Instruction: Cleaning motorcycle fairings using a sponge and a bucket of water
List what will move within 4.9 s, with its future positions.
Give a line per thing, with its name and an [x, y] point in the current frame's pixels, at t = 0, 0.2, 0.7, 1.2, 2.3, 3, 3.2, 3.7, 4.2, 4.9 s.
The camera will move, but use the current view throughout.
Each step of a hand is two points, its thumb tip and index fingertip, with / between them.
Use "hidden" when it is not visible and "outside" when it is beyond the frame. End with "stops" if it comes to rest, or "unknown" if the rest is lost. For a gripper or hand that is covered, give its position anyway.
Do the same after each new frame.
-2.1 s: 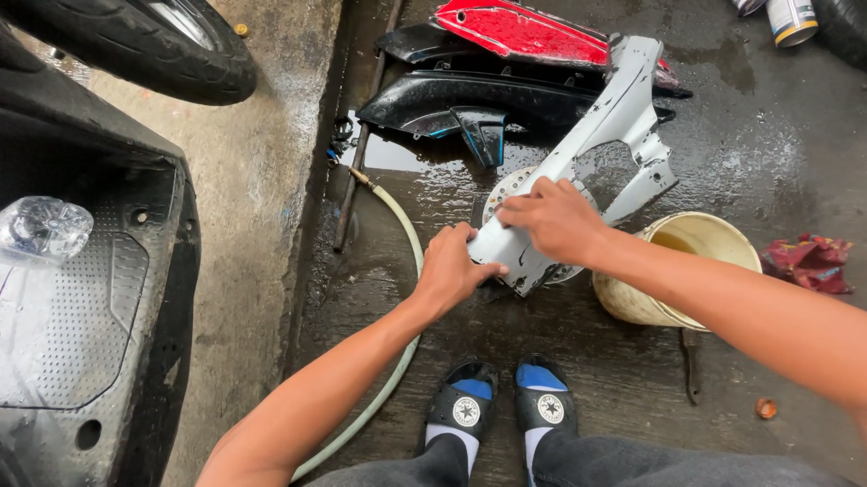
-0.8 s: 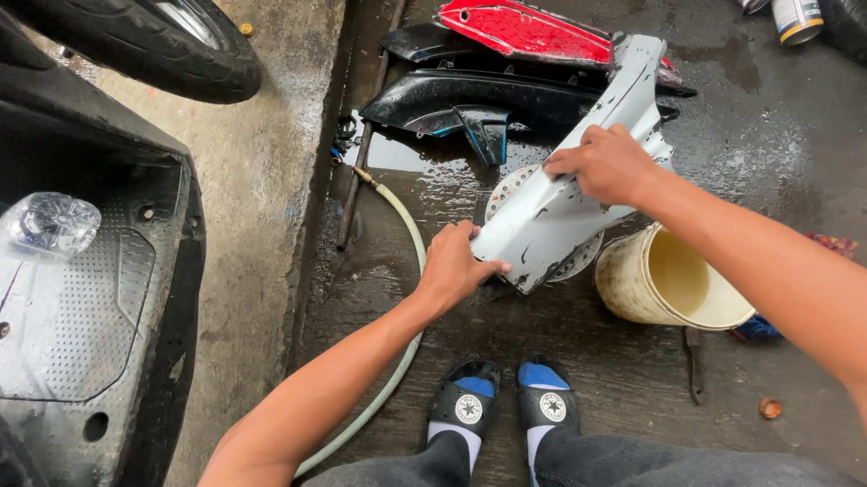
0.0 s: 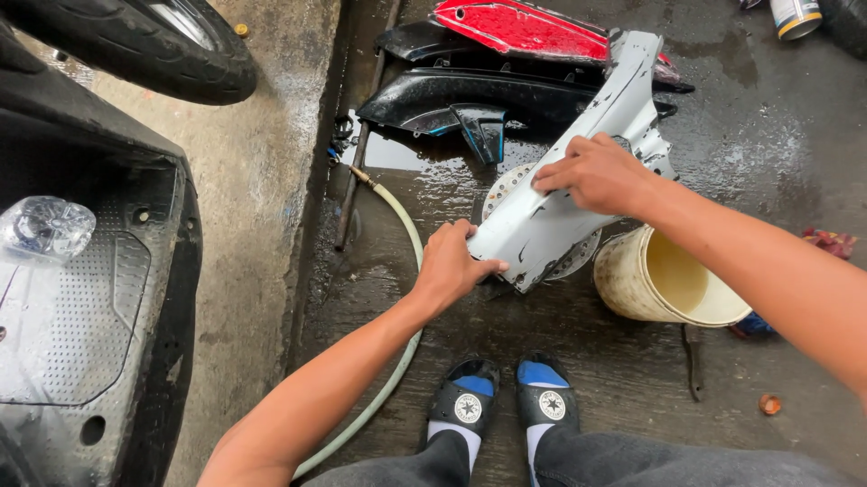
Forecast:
reddish-brown folded sandpaper: [560, 172] [561, 171] hidden hidden [523, 217] hidden hidden hidden hidden hidden
right hand: [571, 177]/[540, 189] [585, 159]/[557, 168] [554, 199]/[520, 209] [561, 170]/[530, 178] [547, 201]/[517, 210] [545, 216]/[515, 220] [556, 197]/[524, 206] [536, 211]/[506, 218] [550, 192]/[523, 197] [556, 178]/[525, 185]

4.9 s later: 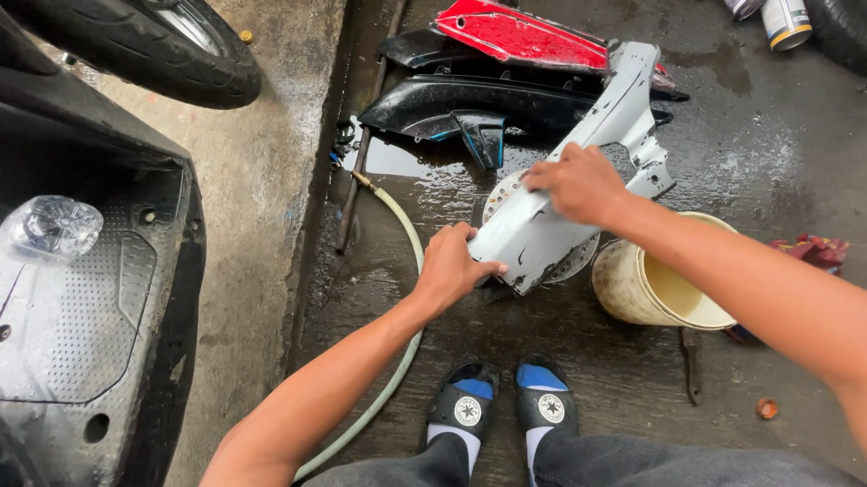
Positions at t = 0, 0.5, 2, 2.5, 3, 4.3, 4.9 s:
reddish-brown folded sandpaper: hidden [523, 210] [551, 176] [548, 191] [545, 205] [550, 174] hidden
right hand: [555, 180]/[524, 186] [544, 199]/[516, 207] [573, 169]/[549, 176] [557, 175]/[527, 187] [566, 195]/[543, 203] [570, 166]/[545, 172] [574, 165]/[550, 168]

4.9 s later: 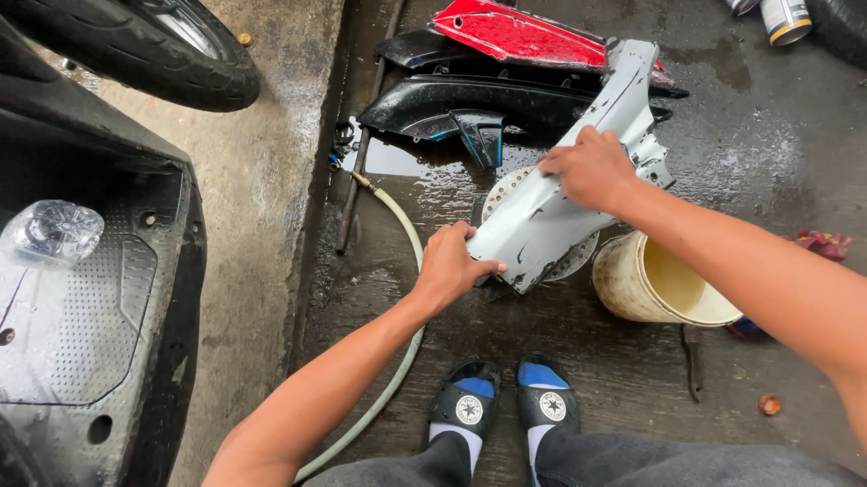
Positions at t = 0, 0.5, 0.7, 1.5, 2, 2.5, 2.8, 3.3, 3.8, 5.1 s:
reddish-brown folded sandpaper: hidden hidden hidden [515, 216] [549, 208] [588, 200] [588, 183] [516, 180] [494, 199] [441, 218]
left hand: [503, 272]/[472, 236] [502, 271]/[472, 235] [502, 272]/[472, 236] [500, 271]/[470, 235] [504, 270]/[472, 233] [509, 262]/[473, 215] [601, 175]/[594, 172] [520, 166]/[513, 167] [500, 190]/[489, 187] [468, 246]/[448, 233]
right hand: [570, 165]/[547, 169] [523, 206]/[498, 217] [527, 201]/[504, 212] [537, 203]/[511, 215] [552, 198]/[522, 206] [593, 194]/[575, 176] [594, 177]/[586, 156] [654, 261]/[656, 265] [628, 191]/[604, 201] [553, 204]/[536, 208]

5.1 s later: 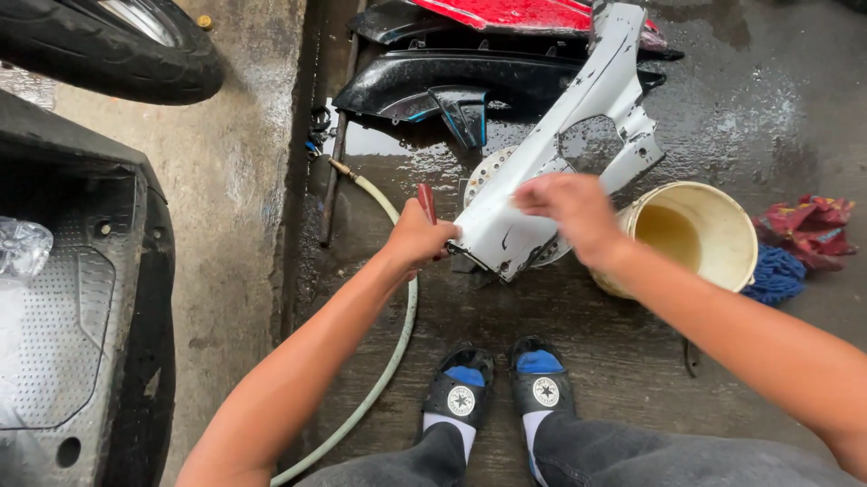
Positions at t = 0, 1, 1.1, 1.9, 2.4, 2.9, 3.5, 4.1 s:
white motorcycle fairing: [549, 138] [554, 140] [558, 141] [556, 139] [547, 114] [530, 138] [569, 93] [567, 152]
reddish-brown folded sandpaper: [427, 204] [433, 211] [430, 199] [707, 158] [717, 161] [675, 171] [613, 184] [603, 217]
left hand: [455, 232]/[435, 219] [454, 238]/[435, 225] [451, 229]/[432, 216] [575, 240]/[551, 173] [515, 228]/[525, 162] [421, 191]/[466, 153] [478, 162]/[445, 151] [503, 239]/[477, 206]
right hand: [539, 184]/[522, 189] [591, 113]/[592, 120] [614, 119]/[607, 113] [733, 138]/[744, 141] [733, 134]/[743, 126] [648, 148]/[638, 152] [610, 160]/[602, 157] [642, 181]/[638, 184]

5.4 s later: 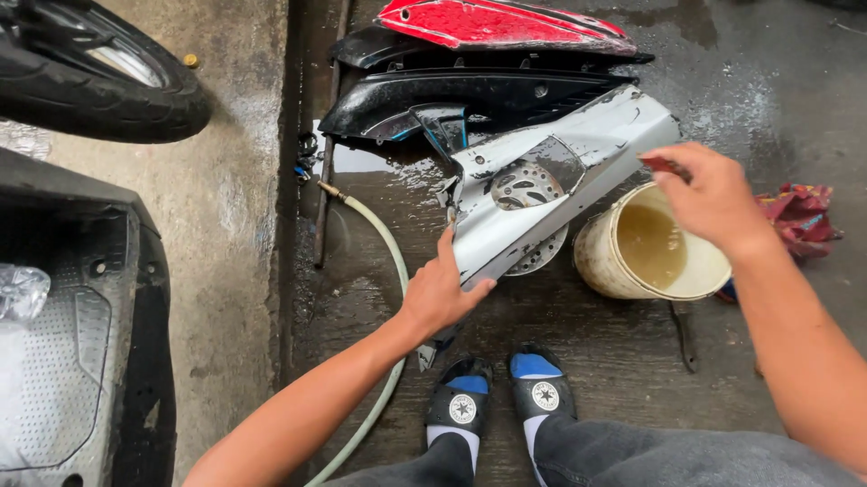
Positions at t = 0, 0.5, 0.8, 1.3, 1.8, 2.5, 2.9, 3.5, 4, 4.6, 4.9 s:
right hand: [664, 177]/[648, 158] [496, 204]/[477, 204] [474, 216]/[457, 216] [489, 195]/[473, 197] [478, 196]/[459, 195] [486, 187]/[468, 185] [485, 182]/[465, 179] [481, 198]/[468, 200] [481, 213]/[465, 218] [480, 210]/[466, 210] [481, 202]/[460, 201]

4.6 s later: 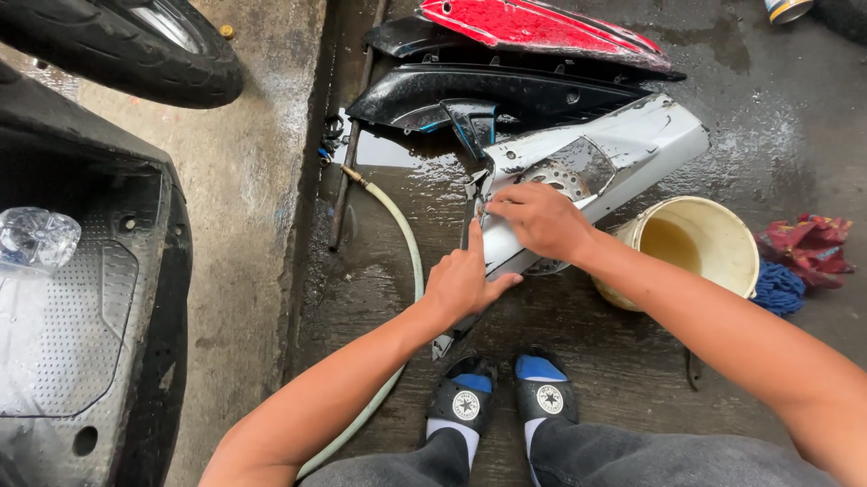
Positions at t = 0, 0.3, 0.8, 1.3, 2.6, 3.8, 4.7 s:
right hand: [507, 210]/[493, 208] [509, 201]/[487, 199] [512, 185]/[492, 184] [515, 188]/[500, 182] [514, 195]/[494, 196] [510, 215]/[496, 220] [508, 232]/[494, 235]

